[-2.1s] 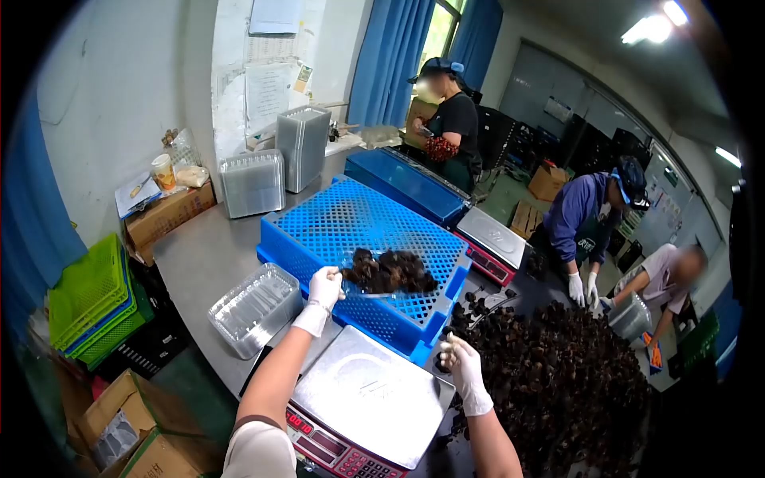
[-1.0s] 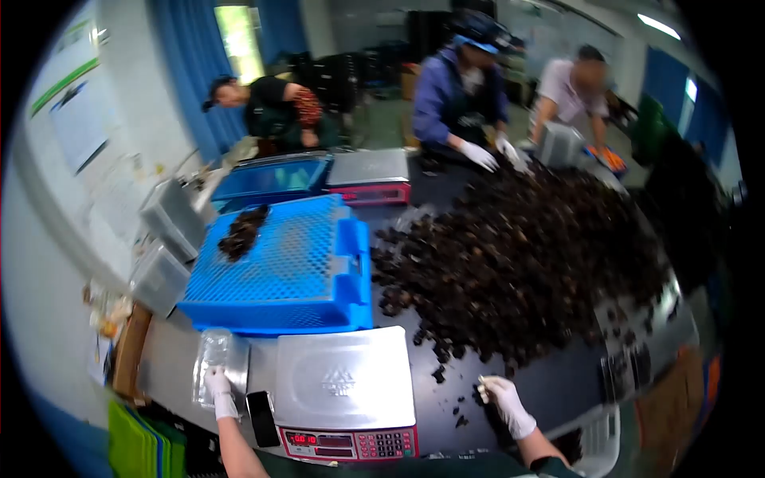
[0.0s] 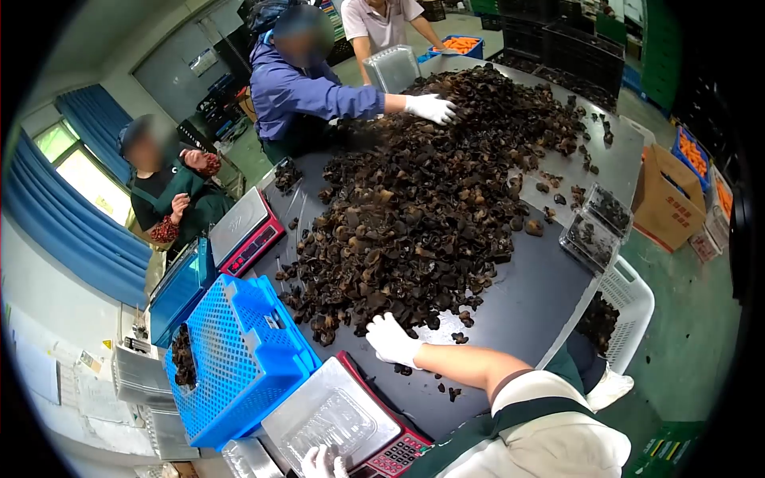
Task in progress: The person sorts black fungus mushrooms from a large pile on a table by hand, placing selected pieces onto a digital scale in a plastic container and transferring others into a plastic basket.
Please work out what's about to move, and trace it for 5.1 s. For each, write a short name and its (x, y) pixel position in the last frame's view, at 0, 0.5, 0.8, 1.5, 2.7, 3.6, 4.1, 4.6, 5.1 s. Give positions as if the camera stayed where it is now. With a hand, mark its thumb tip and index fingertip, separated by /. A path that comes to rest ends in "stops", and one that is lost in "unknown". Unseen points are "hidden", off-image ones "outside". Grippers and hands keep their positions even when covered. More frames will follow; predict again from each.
handful of black fungus: hidden hidden hidden (437, 397) (456, 405) (477, 395) (458, 396) (453, 400) (464, 413)
left hand: (336, 458)/(326, 448) (423, 406)/(411, 386) (452, 371)/(443, 349) (442, 399)/(434, 390) (459, 410)/(453, 401) (472, 404)/(468, 379) (462, 405)/(456, 389) (460, 401)/(453, 389) (443, 394)/(465, 387)
right hand: (380, 349)/(378, 339) (459, 341)/(450, 325) (468, 373)/(458, 357) (508, 358)/(503, 340) (505, 348)/(499, 345) (509, 358)/(505, 350) (474, 386)/(465, 378) (491, 402)/(474, 396) (486, 383)/(479, 357)

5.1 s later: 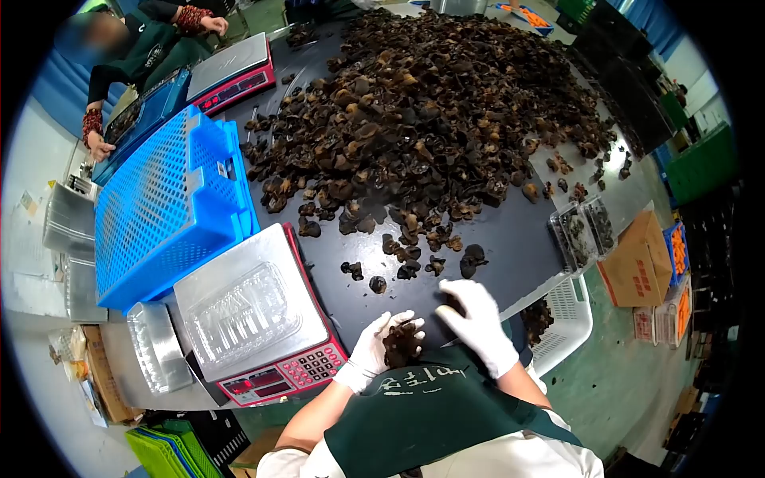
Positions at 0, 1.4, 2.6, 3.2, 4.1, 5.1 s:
handful of black fungus: (402, 343) (404, 340) (282, 343) (240, 302) (244, 308) (244, 308)
handful of black fungus: hidden hidden hidden hidden (418, 248) (435, 298)
left hand: (386, 312)/(411, 313) (396, 312)/(413, 316) (263, 309)/(282, 309) (304, 310)/(299, 289) (410, 271)/(409, 253) (385, 285)/(399, 284)
right hand: (438, 318)/(443, 285) (402, 342)/(406, 335) (415, 300)/(414, 283) (528, 312)/(527, 310) (419, 277)/(419, 249) (452, 277)/(431, 273)

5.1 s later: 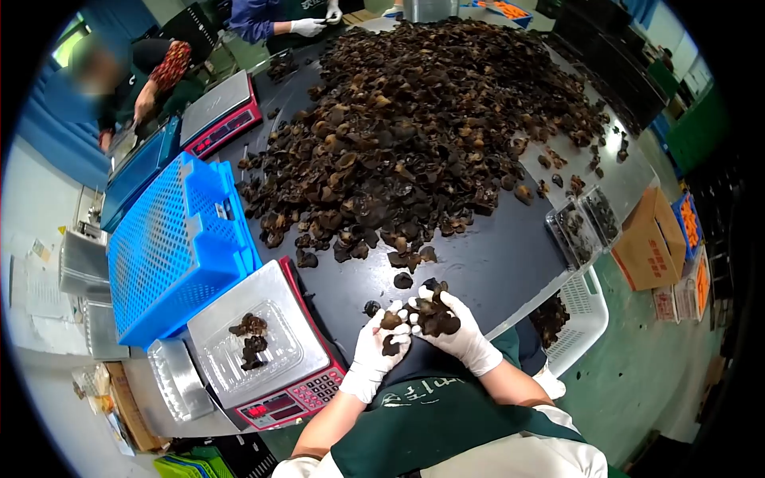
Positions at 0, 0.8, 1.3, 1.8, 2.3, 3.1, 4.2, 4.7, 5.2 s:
handful of black fungus: (428, 317) (389, 341) (202, 363) (231, 352) hidden hidden hidden hidden hidden
handful of black fungus: hidden hidden hidden hidden (373, 309) (386, 287) (383, 369) (229, 370) (229, 364)
left hand: (380, 308)/(393, 306) (367, 319)/(397, 309) (183, 361)/(181, 344) (402, 321)/(389, 292) (408, 312)/(408, 301) (388, 280)/(385, 278) (392, 370)/(391, 362) (232, 366)/(225, 361) (210, 375)/(195, 363)
right hand: (444, 294)/(422, 293) (394, 360)/(389, 319) (445, 295)/(448, 274) (550, 294)/(552, 287) (429, 256)/(428, 249) (432, 297)/(424, 287) (400, 319)/(394, 314) (320, 351)/(318, 343) (356, 212)/(354, 194)

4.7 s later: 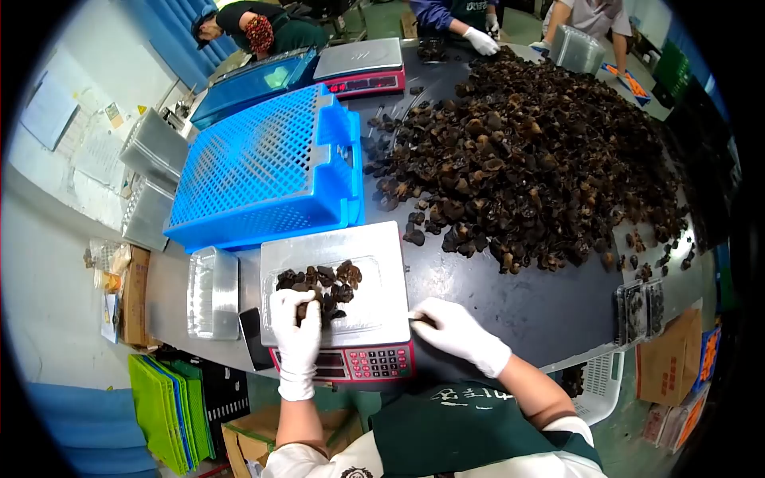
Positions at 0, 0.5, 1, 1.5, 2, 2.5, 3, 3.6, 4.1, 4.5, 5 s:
handful of black fungus: hidden hidden hidden hidden hidden (476, 328) (488, 309) (463, 340) (470, 317) (450, 344) (315, 291)
black fungus pieces: hidden hidden hidden hidden hidden hidden hidden hidden (524, 293) (477, 341) (369, 303)
left hand: (314, 306)/(311, 298) (272, 305)/(263, 287) (442, 320)/(447, 297) (474, 343)/(477, 337) (485, 346)/(498, 331) (488, 308)/(488, 312) (491, 307)/(487, 309) (466, 328)/(465, 325) (474, 311)/(473, 310) (452, 324)/(465, 324) (311, 292)/(313, 276)
right hand: (415, 324)/(414, 316) (492, 213)/(497, 197) (483, 312)/(485, 297) (513, 351)/(516, 349) (547, 313)/(549, 306) (532, 334)/(533, 329) (522, 285)/(528, 283) (528, 285)/(529, 276) (528, 289)/(528, 288) (476, 347)/(482, 335) (365, 310)/(363, 294)

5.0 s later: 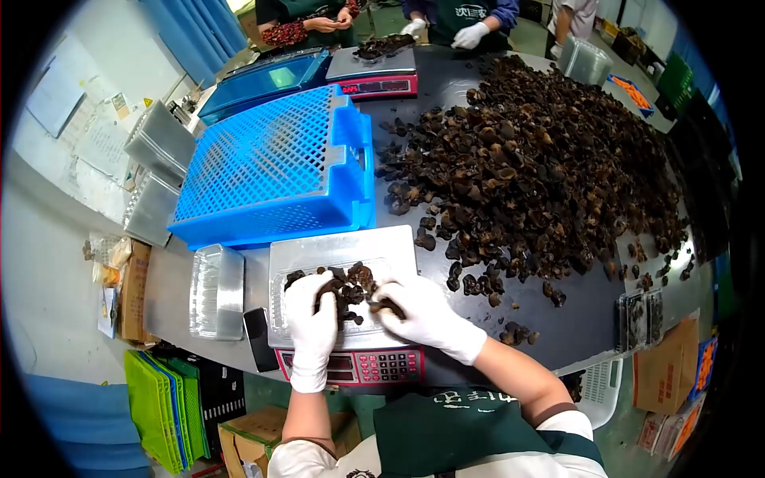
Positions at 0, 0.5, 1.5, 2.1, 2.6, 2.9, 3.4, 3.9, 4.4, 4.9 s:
black fungus pieces: (386, 306) (370, 305) hidden hidden hidden hidden hidden hidden hidden hidden
left hand: (326, 294)/(329, 277) (237, 305)/(251, 285) (365, 325)/(354, 300) (404, 338)/(403, 319) (497, 357)/(497, 349) (498, 317)/(508, 301) (501, 342)/(506, 338) (368, 315)/(374, 302) (303, 287)/(315, 267) (354, 341)/(350, 313)
right hand: (381, 313)/(381, 297) (501, 292)/(502, 273) (389, 305)/(390, 297) (587, 352)/(588, 350) (512, 344)/(510, 327) (555, 320)/(559, 316) (548, 292)/(557, 295) (424, 307)/(423, 295) (392, 317)/(392, 278) (392, 310)/(386, 273)

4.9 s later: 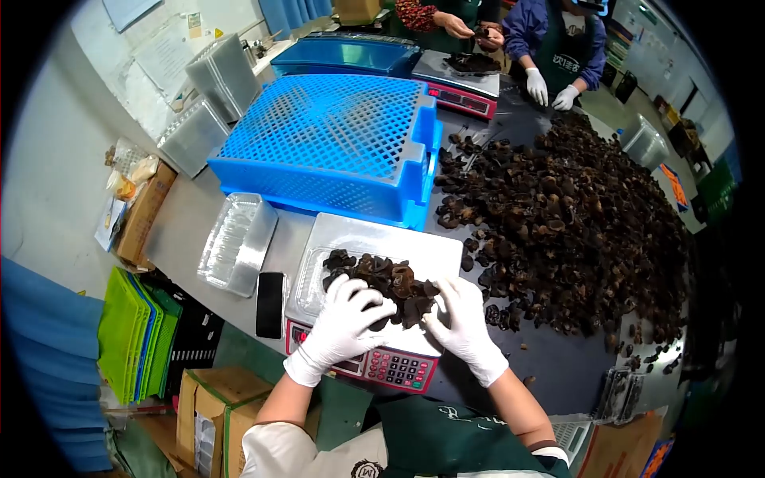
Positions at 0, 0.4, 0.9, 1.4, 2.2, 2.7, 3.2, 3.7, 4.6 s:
clear plastic tray: (374, 287) (374, 287) (374, 287) (372, 289) (367, 184) (315, 95) stops
clear plastic tray: hidden hidden hidden (233, 245) (233, 245) (233, 245) (240, 239) (237, 236) (402, 282)
small bunch of black fungus: hidden hidden hidden hidden hidden hidden (496, 315) (496, 315) (486, 293)
left hand: (385, 337)/(392, 308) (382, 328)/(387, 318) (374, 321)/(378, 311) (307, 295)/(301, 277) (297, 197)/(298, 191) (278, 159)/(270, 149) (247, 240)/(245, 242) (220, 226)/(218, 226) (384, 323)/(393, 314)
right hand: (429, 317)/(438, 281) (431, 305)/(423, 295) (440, 320)/(441, 301) (434, 329)/(442, 303) (429, 201)/(425, 187) (468, 261)/(459, 256) (538, 346)/(537, 338) (491, 390)/(494, 382) (477, 303)/(485, 291)

